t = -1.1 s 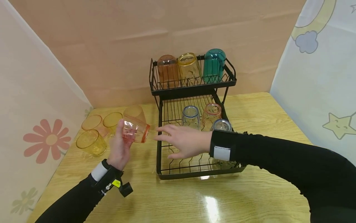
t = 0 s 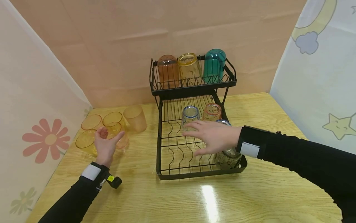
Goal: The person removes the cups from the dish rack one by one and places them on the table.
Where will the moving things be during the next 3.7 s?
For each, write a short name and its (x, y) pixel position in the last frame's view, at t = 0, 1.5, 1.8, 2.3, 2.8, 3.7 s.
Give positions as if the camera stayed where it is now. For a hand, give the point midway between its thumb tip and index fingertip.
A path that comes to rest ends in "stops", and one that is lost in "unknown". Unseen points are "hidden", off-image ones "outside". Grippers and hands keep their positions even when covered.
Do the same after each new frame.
left hand: (113, 131) (124, 119) (138, 119) (158, 122) (168, 127) (175, 123)

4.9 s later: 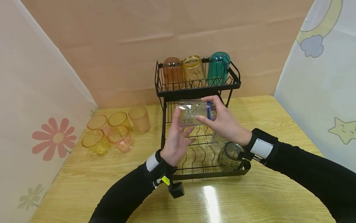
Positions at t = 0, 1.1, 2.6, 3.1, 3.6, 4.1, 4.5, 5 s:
small blue-rimmed clear cup: (196, 112) (185, 124) (144, 129) (144, 132) (144, 132) stops
left hand: (182, 110) (174, 113) (146, 123) (147, 127) (145, 125) (148, 117) unknown
right hand: (202, 108) (195, 129) (222, 147) (233, 146) (239, 147) (240, 152) (230, 159) (224, 160)

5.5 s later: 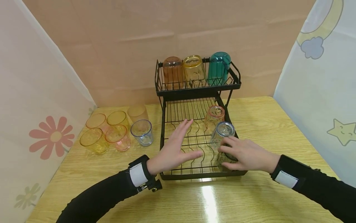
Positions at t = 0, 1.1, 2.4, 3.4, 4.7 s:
smoky gray cup: (229, 157) (222, 128) (200, 127) (127, 149) (89, 158)
right hand: (225, 161) (228, 119) (208, 130) (208, 157) (215, 136)

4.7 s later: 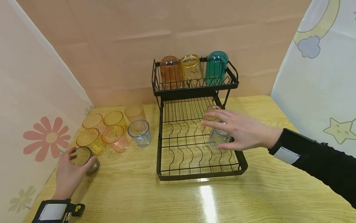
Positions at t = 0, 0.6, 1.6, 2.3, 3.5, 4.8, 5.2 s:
smoky gray cup: (85, 160) (78, 159) stops
large blue-tinted clear cup: (220, 136) (220, 136) (220, 136) (220, 136) (214, 134) (208, 119) (205, 119)
left hand: (84, 153) (83, 145) (138, 118) (182, 126) (204, 126) (200, 112) (199, 109)
right hand: (213, 136) (221, 122) (217, 129) (214, 136) (217, 129) (221, 109) (215, 110)

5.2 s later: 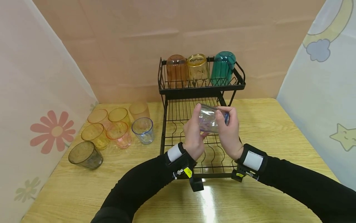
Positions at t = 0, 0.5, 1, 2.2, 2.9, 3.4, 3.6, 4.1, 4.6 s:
large blue-tinted clear cup: (212, 119) (191, 129) (155, 142) (113, 151) (114, 151) (108, 150) stops
left hand: (205, 109) (184, 117) (149, 131) (115, 147) (113, 147) (120, 127) (130, 122) (159, 118) (184, 126)
right hand: (221, 111) (205, 127) (206, 154) (213, 133) (214, 119) (213, 115) (212, 114) (210, 114) (209, 115)

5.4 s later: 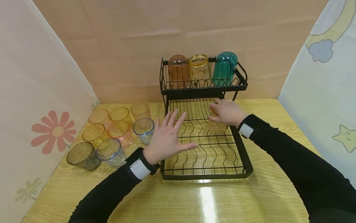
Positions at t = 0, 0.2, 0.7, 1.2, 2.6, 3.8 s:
pink transparent cup: (218, 120) (219, 117) (213, 124) (208, 121) (171, 130) (142, 149)
left hand: (194, 128) (195, 129) (198, 124) (197, 114) (162, 119) (147, 147)
right hand: (215, 115) (216, 111) (213, 115) (215, 109) (201, 143) (204, 126)

